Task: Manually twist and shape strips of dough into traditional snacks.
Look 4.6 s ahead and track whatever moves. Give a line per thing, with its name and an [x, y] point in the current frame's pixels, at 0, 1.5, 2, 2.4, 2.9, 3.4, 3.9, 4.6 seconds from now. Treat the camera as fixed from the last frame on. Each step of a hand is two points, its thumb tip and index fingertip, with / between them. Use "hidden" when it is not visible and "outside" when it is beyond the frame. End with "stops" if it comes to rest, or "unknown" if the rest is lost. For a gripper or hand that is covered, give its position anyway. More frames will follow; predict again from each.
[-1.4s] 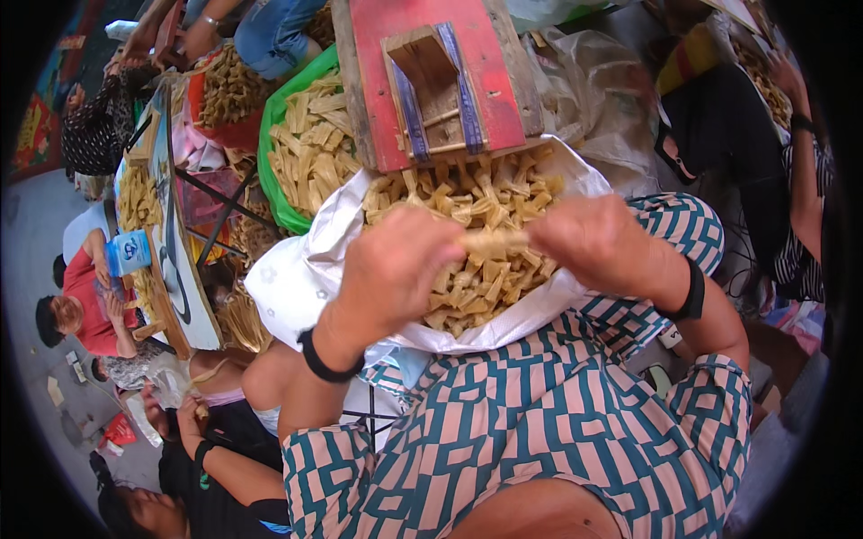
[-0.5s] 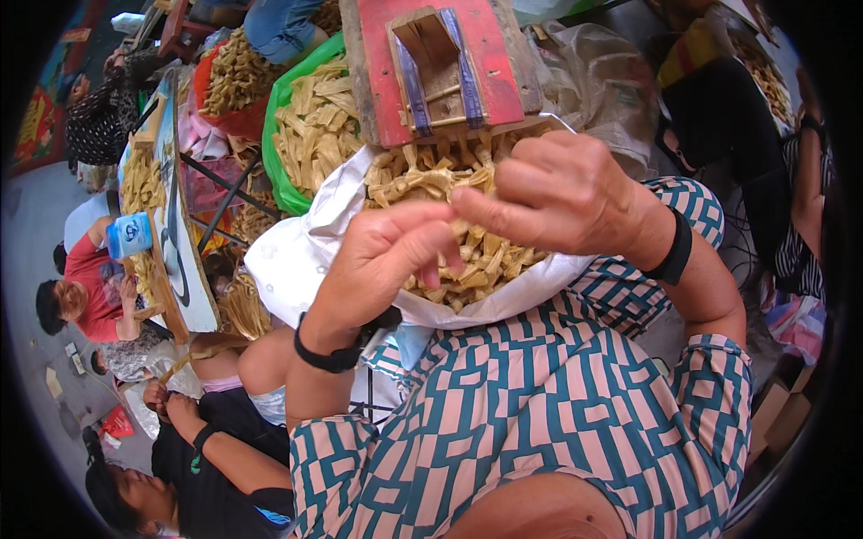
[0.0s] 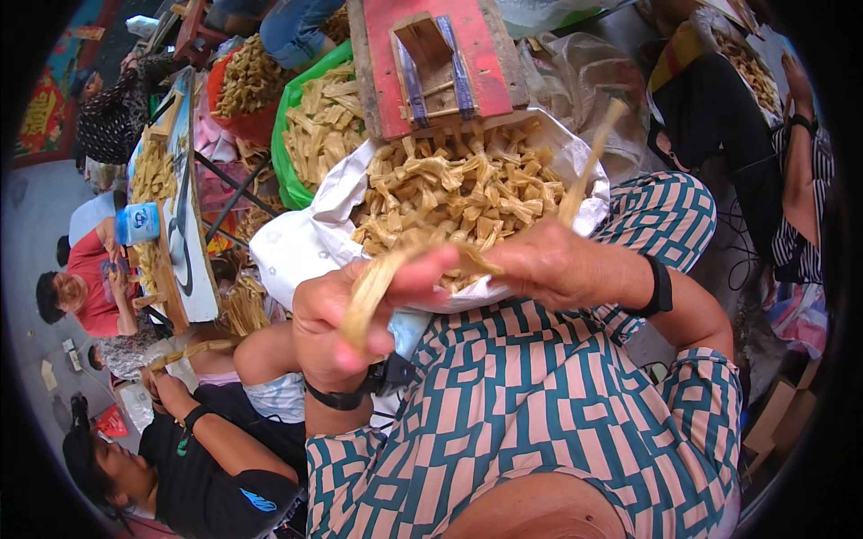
long tan dough strip: [456, 252] [465, 263] [454, 249] [476, 232] [456, 79] [469, 78] [452, 192] [486, 269]
left hand: [388, 374]/[411, 345] [468, 288]/[452, 276] [395, 236]/[413, 237] [460, 244]/[468, 209] [413, 100]/[416, 86] [413, 133]/[411, 120] [396, 239]/[414, 263] [490, 304]/[483, 293]
right hand: [487, 290]/[474, 282] [478, 274]/[442, 234] [495, 252]/[502, 241] [507, 239]/[517, 234] [501, 81]/[510, 79] [500, 84]/[489, 73] [505, 158]/[507, 145] [489, 285]/[474, 294]

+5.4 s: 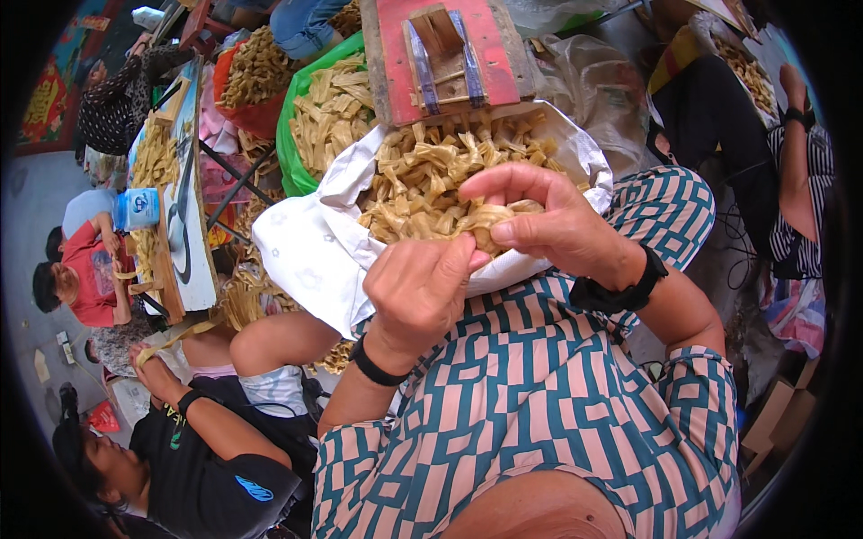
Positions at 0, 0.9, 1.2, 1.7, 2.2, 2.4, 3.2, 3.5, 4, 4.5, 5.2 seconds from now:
long tan dough strip: [488, 222] [481, 214] [501, 235] [461, 46] [489, 97] [574, 82] [481, 234] [489, 233] [482, 225] [477, 248] [480, 237]
left hand: [479, 256]/[470, 239] [454, 228]/[440, 180] [462, 241]/[465, 227] [425, 57]/[425, 54] [418, 122]/[418, 103] [440, 150]/[465, 166] [483, 276]/[482, 255] [482, 259]/[482, 245] [469, 266]/[468, 253] [461, 248]/[458, 245] [461, 235]/[455, 210]
right hand: [493, 228]/[464, 189] [533, 212]/[524, 198] [545, 236]/[548, 230] [492, 45]/[500, 42] [520, 86]/[515, 77] [478, 148]/[460, 124] [492, 240]/[493, 276] [497, 212]/[496, 245] [489, 224]/[471, 201] [495, 237]/[466, 181] [501, 240]/[505, 228]

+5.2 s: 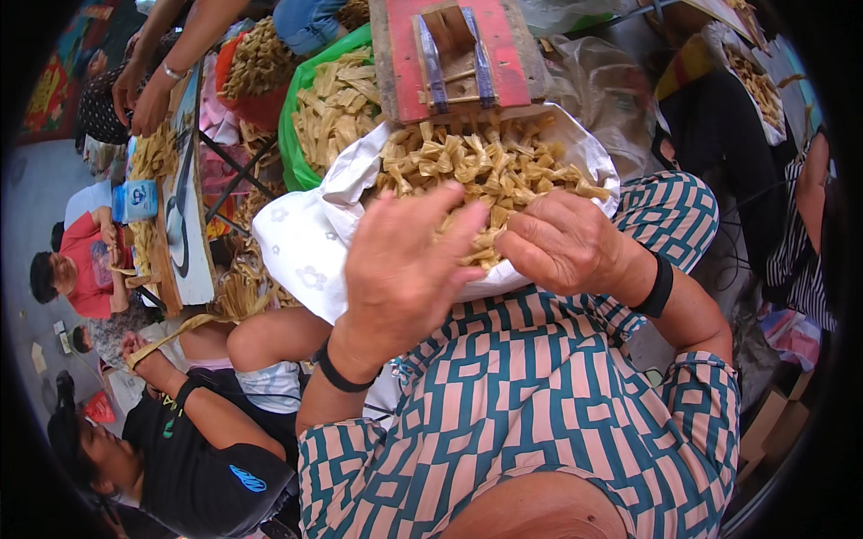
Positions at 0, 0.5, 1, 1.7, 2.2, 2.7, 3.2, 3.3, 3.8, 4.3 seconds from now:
long tan dough strip: [485, 243] [495, 209] [451, 57] [403, 207] [434, 177] [459, 206] [485, 238] hidden hidden hidden
left hand: [466, 241]/[461, 215] [472, 224]/[466, 211] [415, 64]/[414, 60] [394, 185]/[398, 160] [402, 205]/[385, 169] [489, 281]/[496, 254] [468, 235]/[475, 217] [447, 202]/[450, 180] [396, 214]/[393, 198] [344, 195]/[341, 186]
right hand: [506, 246]/[512, 235] [532, 215]/[530, 211] [487, 48]/[491, 46] [415, 92]/[400, 73] [460, 173]/[470, 176] [488, 275]/[486, 274] [497, 227]/[497, 249] [510, 159]/[504, 181] [458, 192]/[422, 169] [463, 222]/[446, 205]

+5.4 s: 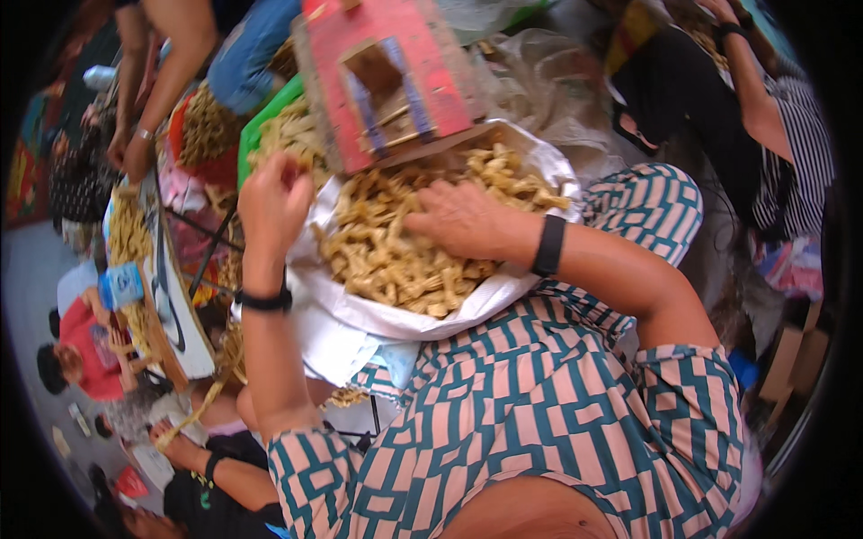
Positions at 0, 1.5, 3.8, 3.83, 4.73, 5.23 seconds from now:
long tan dough strip: hidden hidden [533, 174] [537, 175] [563, 173] [493, 296]
large translucent plastic bag: [546, 97] [534, 115] [543, 87] stops
left hand: [304, 179]/[304, 170] [461, 306]/[431, 268] [353, 217]/[367, 217] [356, 219]/[371, 219] [506, 244]/[525, 215] [431, 281]/[457, 280]
right hand: [434, 231]/[421, 226] [505, 158]/[505, 159] [555, 84]/[554, 53] [562, 85]/[560, 52] [582, 427]/[604, 365] [521, 309]/[481, 297]

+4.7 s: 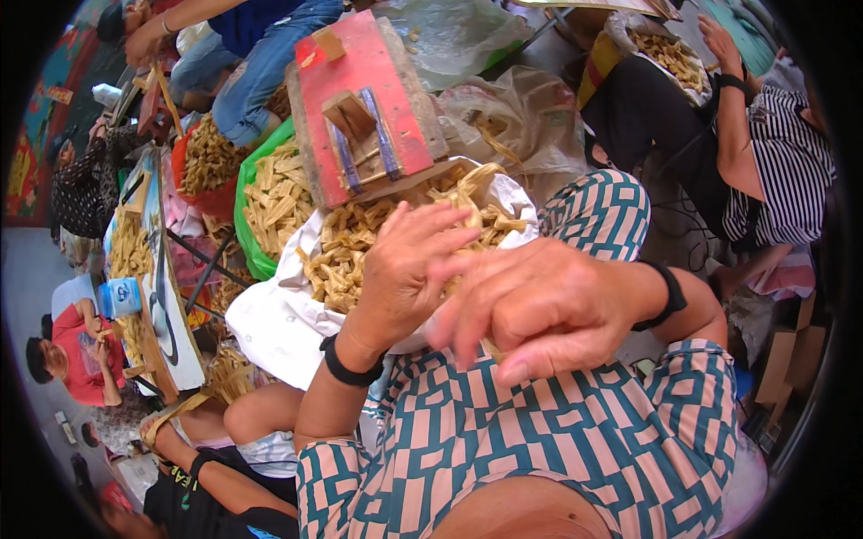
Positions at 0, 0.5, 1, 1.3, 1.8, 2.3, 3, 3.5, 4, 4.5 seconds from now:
long tan dough strip: [475, 189] [446, 292] [376, 333] [416, 291] [426, 277] [420, 269] [412, 293] [410, 254] [414, 215] [387, 128]
left hand: [457, 253]/[471, 229] [397, 280]/[420, 283] [333, 443]/[346, 430] [419, 335]/[422, 321] [411, 314]/[415, 306] [423, 308]/[412, 297] [364, 301]/[361, 311] [359, 280]/[360, 268] [377, 233]/[375, 222] [339, 159]/[337, 155]
right hand: [504, 374]/[524, 331] [468, 302]/[433, 288] [429, 356]/[386, 323] [444, 310]/[441, 331] [431, 284]/[422, 287] [424, 277]/[409, 248] [455, 276]/[424, 247] [455, 255]/[461, 247] [458, 211]/[457, 205] [417, 124]/[420, 119]

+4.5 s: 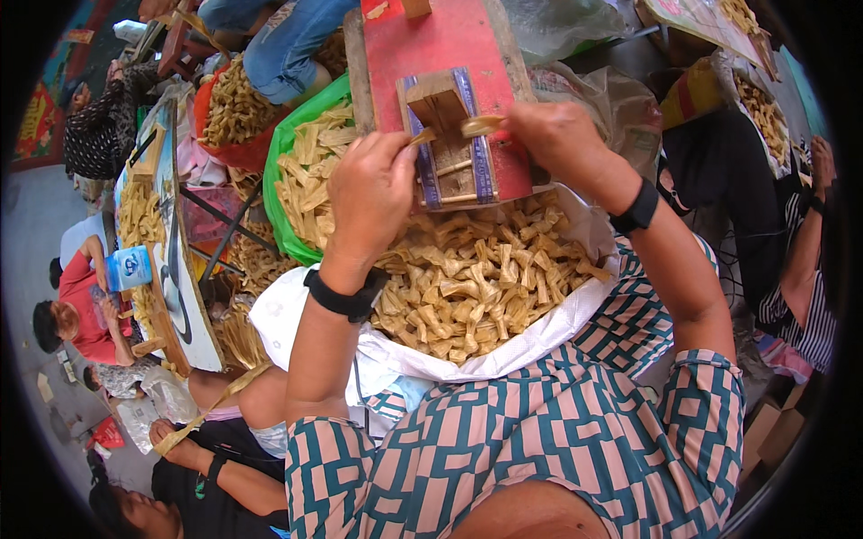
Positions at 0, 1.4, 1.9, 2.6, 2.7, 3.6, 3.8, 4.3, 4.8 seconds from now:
long tan dough strip: [481, 125] [518, 310] [510, 319] [487, 288] [496, 286] [461, 138] [511, 143] [481, 279] [510, 341]
left hand: [415, 155]/[413, 147] [493, 352]/[506, 344] [497, 348]/[494, 340] [428, 294]/[428, 277] [441, 299]/[434, 269] [417, 152]/[414, 147] [423, 204]/[420, 187] [404, 353]/[430, 360] [498, 368]/[503, 360]
right hand: [515, 125]/[520, 120] [520, 332]/[510, 340] [510, 338]/[493, 288] [536, 301]/[536, 290] [539, 298]/[538, 293] [509, 132]/[508, 130] [541, 150]/[538, 144] [541, 227]/[532, 204] [513, 366]/[508, 369]

